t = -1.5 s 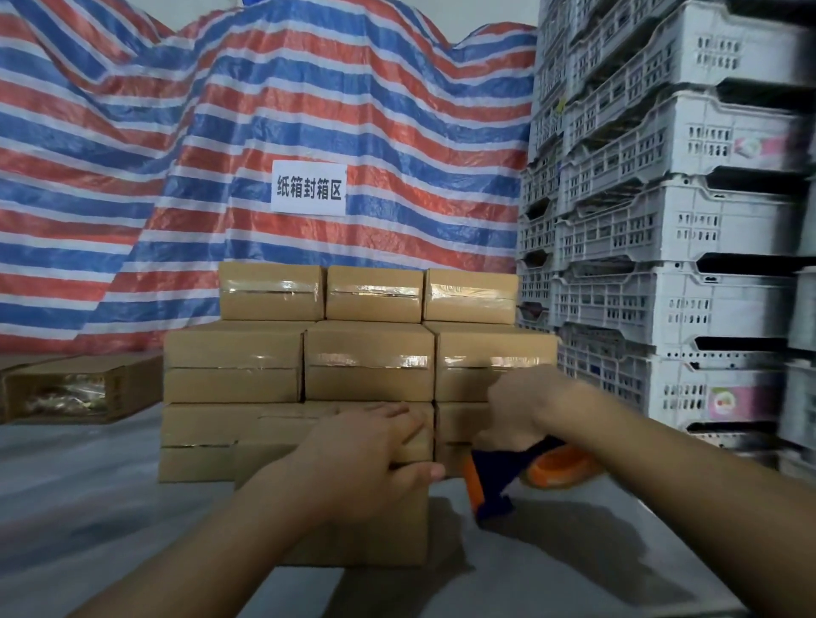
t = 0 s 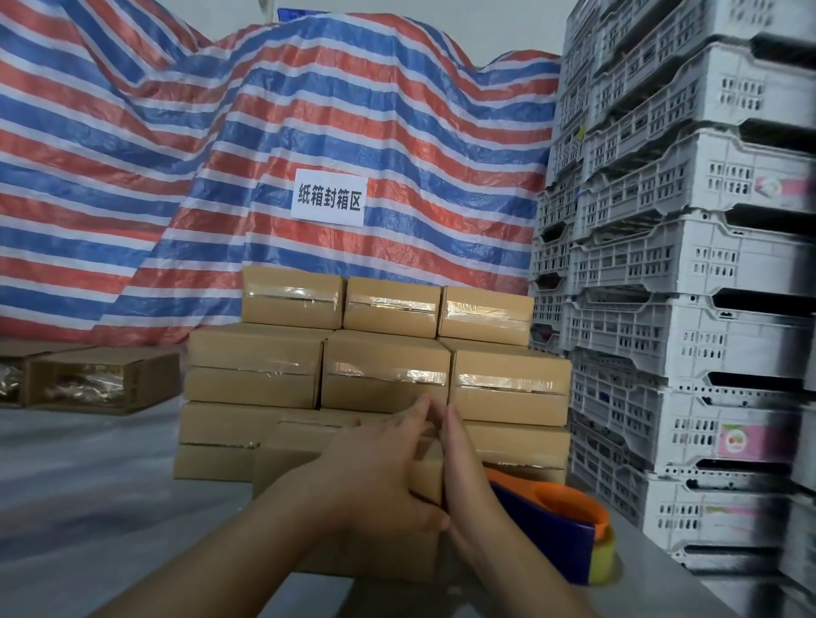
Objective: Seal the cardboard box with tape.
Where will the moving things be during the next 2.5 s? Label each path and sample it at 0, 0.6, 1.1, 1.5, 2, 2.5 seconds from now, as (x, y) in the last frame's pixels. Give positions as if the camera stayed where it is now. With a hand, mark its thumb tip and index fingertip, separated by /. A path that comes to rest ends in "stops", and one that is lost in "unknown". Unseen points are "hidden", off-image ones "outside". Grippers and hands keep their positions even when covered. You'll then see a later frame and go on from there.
brown cardboard box: (348, 497) (347, 499) (349, 493) (333, 365) (291, 259) (274, 302)
left hand: (450, 515)/(440, 385) (291, 432)/(283, 401) (300, 475)/(286, 443) (260, 322)/(257, 315) (240, 198)/(227, 205) (228, 251)/(232, 268)
right hand: (441, 403)/(416, 408) (383, 436)/(430, 387) (372, 503)/(434, 441) (357, 396)/(418, 348) (326, 251)/(338, 260) (303, 277)/(325, 310)

